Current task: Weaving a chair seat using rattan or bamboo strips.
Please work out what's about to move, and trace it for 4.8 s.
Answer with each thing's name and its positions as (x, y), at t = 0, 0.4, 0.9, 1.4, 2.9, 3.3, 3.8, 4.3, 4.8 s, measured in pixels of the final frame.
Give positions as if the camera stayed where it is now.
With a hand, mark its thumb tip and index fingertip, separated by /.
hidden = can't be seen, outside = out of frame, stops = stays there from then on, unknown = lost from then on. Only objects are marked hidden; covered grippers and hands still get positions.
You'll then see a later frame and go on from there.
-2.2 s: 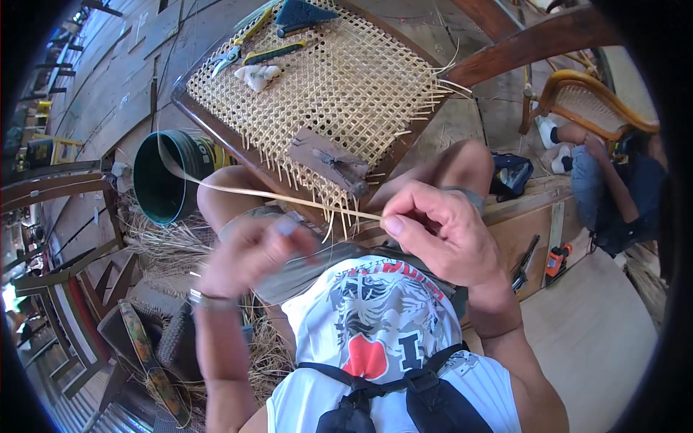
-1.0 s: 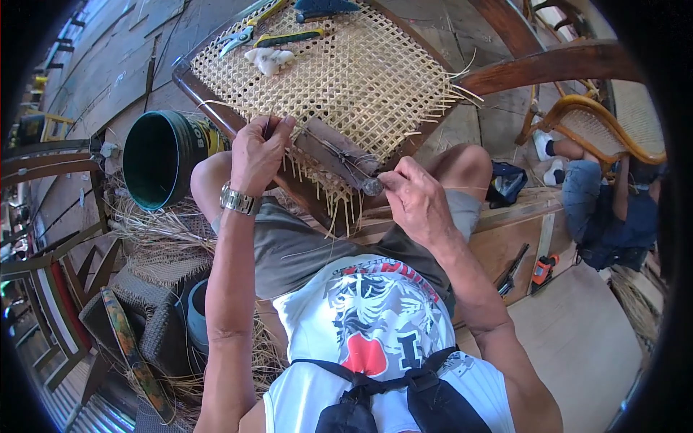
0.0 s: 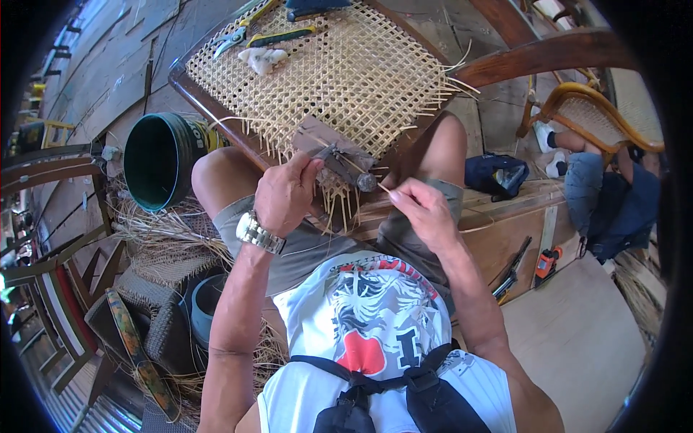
long thin rattan strip: (352, 163) (384, 183) (392, 192) (495, 255) (431, 168) (434, 217) (383, 165) (376, 162) (426, 137)
small metal knife: (323, 155) (318, 151) (317, 149) (294, 162) (324, 234) (402, 187) (398, 193) (387, 206) (202, 276)
left hand: (319, 162)/(310, 170) (316, 160)/(304, 170) (318, 157)/(306, 164) (314, 173)/(295, 181) (327, 243)/(324, 225) (428, 183)/(419, 190) (402, 197)/(393, 198) (389, 206)/(381, 208) (207, 276)/(190, 257)
right hand: (402, 202)/(404, 207) (477, 256)/(484, 241) (401, 199)/(404, 210) (502, 290)/(498, 296) (463, 231)/(453, 239) (453, 263)/(443, 267) (415, 194)/(407, 203) (398, 205)/(388, 204) (446, 175)/(442, 180)

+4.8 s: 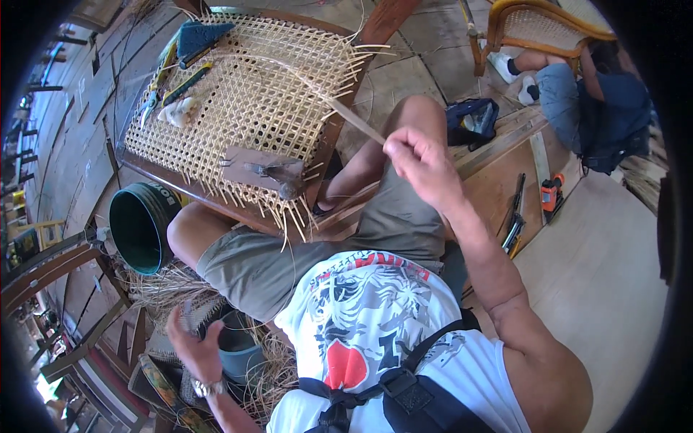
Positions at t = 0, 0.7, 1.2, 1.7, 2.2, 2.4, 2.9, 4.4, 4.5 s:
long thin rattan strip: (352, 117) (298, 183) (285, 255) (257, 260) (378, 241) (322, 201) (343, 213) (347, 233) (346, 226)
small metal knife: (198, 322) (161, 318) (266, 304) (243, 309) (318, 294) (283, 250) (320, 251) (245, 357) (243, 357)
small white rag: (179, 111) (179, 111) (179, 111) (166, 110) (436, 58) (428, 129) (364, 184) (420, 150) (416, 151)
left hand: (204, 319)/(182, 308) (171, 316)/(173, 316) (271, 310)/(274, 305) (255, 302)/(260, 302) (318, 299)/(322, 290) (305, 255)/(309, 256) (332, 251)/(325, 255) (250, 355)/(249, 360) (241, 358)/(238, 364)
right hand: (388, 147)/(387, 153) (431, 96)/(430, 96) (198, 114)/(192, 85) (167, 118)/(170, 106) (444, 70)/(446, 9) (427, 135)/(415, 100) (370, 165)/(362, 172) (422, 132)/(422, 137) (425, 131)/(425, 137)

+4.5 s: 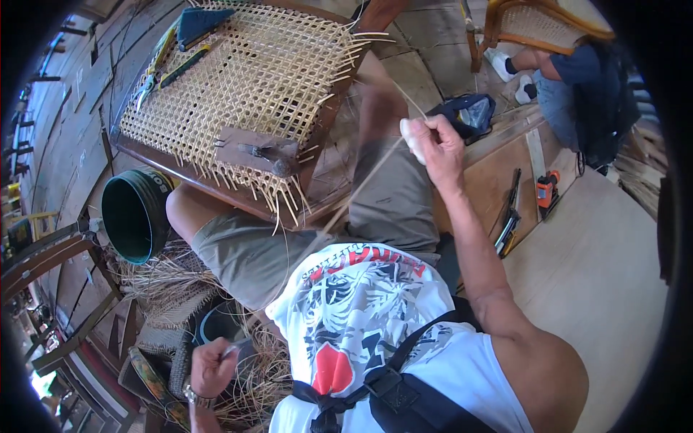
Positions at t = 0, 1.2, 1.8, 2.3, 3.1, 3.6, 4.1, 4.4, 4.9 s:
long thin rattan strip: (341, 212) (308, 203) (360, 220) (357, 146) (376, 190) (397, 183) (401, 198) (353, 181) (365, 209)
small metal knife: (233, 349) (156, 380) (350, 252) (181, 349) (216, 342) (352, 222) (207, 288) (223, 325) (329, 243)
small white rag: (413, 140) (430, 98) (401, 155) (390, 132) (457, 91) (393, 217) (502, 166) (470, 206) (476, 208)
left hand: (230, 350)/(227, 356) (165, 374)/(164, 373) (344, 254)/(335, 254) (194, 352)/(180, 339) (230, 333)/(230, 341) (344, 239)/(338, 240) (219, 282)/(212, 292) (237, 324)/(242, 330) (334, 251)/(328, 252)
right hand: (422, 120)/(422, 127) (443, 82)/(439, 89) (413, 135)/(413, 143) (400, 110)/(401, 120) (468, 81)/(470, 89) (401, 207)/(388, 197) (509, 155)/(497, 154) (473, 197)/(477, 200) (388, 177)/(370, 191)

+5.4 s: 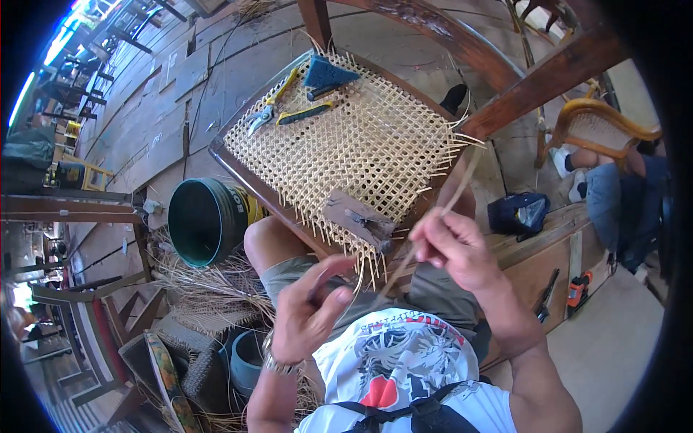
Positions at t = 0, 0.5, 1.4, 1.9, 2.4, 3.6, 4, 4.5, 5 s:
long thin rattan strip: (401, 266) (271, 270) (419, 250) (444, 260) (442, 261) (368, 289) (270, 276) (303, 263) (282, 216)
small metal knife: (328, 288) (258, 306) (371, 299) (405, 286) (398, 289) (348, 281) (277, 299) (299, 278) (283, 239)
wooden block with blades: (358, 219) (358, 219) (358, 219) (358, 219) (358, 219) (358, 219) (358, 219) (360, 178) (495, 315)
yellow and green pruning shears: (279, 108) (275, 109) (521, 272) (491, 292) (491, 292) hidden hidden hidden hidden
left hand: (349, 295)/(348, 275) (273, 298)/(279, 295) (382, 301)/(382, 297) (418, 291)/(418, 291) (409, 293)/(408, 294) (361, 279)/(362, 273) (290, 296)/(296, 292) (312, 280)/(318, 277) (297, 237)/(303, 239)
right hand: (432, 220)/(419, 236) (300, 131)/(297, 114) (527, 272)/(507, 249) (492, 293)/(462, 276) (493, 282)/(464, 276) (479, 283)/(501, 262) (395, 227)/(402, 164) (369, 192)/(362, 133) (486, 327)/(505, 303)

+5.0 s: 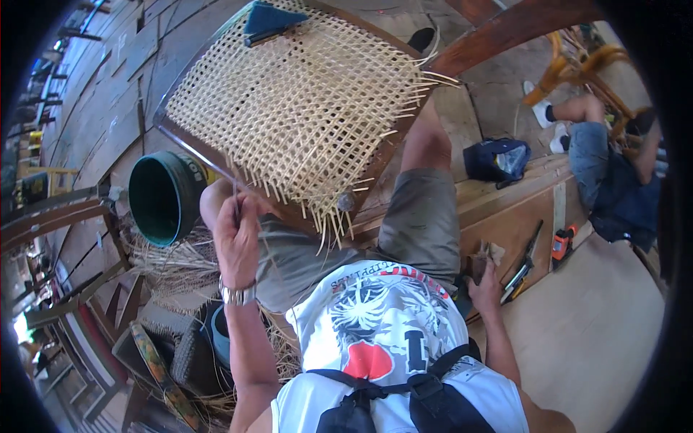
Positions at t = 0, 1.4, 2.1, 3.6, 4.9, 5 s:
long thin rattan strip: (232, 179) (306, 223) (399, 200) (386, 191) (435, 213) (395, 129)
small metal knife: (236, 204) (231, 219) (215, 224) (271, 157) (294, 105) (294, 123)
wooden block with blades: (478, 266) (510, 262) stops
left hand: (251, 199)/(258, 200) (257, 213)/(259, 207) (237, 218)/(241, 214) (301, 157)/(310, 160) (331, 113)/(337, 115) (331, 121)/(336, 122)
right hand: (469, 279)/(488, 253) (377, 233)/(364, 235) (472, 198)/(472, 201) (414, 204)/(406, 197) (401, 129)/(389, 127) (417, 123)/(412, 131)

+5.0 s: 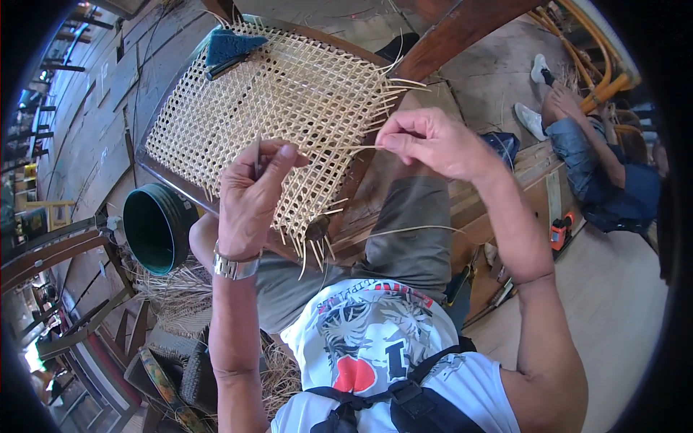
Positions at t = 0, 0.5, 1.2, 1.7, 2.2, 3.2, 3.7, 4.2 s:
long thin rattan strip: (357, 147) (428, 223) (427, 222) (425, 223) (423, 223) (418, 223) (419, 223) (411, 229)
small metal knife: (258, 155) (308, 109) (340, 154) (336, 153) (342, 154) hidden hidden (265, 162)
left hand: (293, 148)/(298, 148) (342, 114)/(345, 118) (336, 161)/(322, 168) (333, 157)/(319, 174) (345, 155)/(331, 175) (343, 151)/(331, 161) (343, 141)/(322, 146) (289, 157)/(275, 171)
right hand: (378, 139)/(376, 146) (366, 122)/(368, 125) (388, 124)/(384, 124) (373, 124)/(371, 119) (373, 128)/(374, 122) (361, 128)/(360, 123) (367, 126)/(367, 125) (328, 127)/(330, 129)

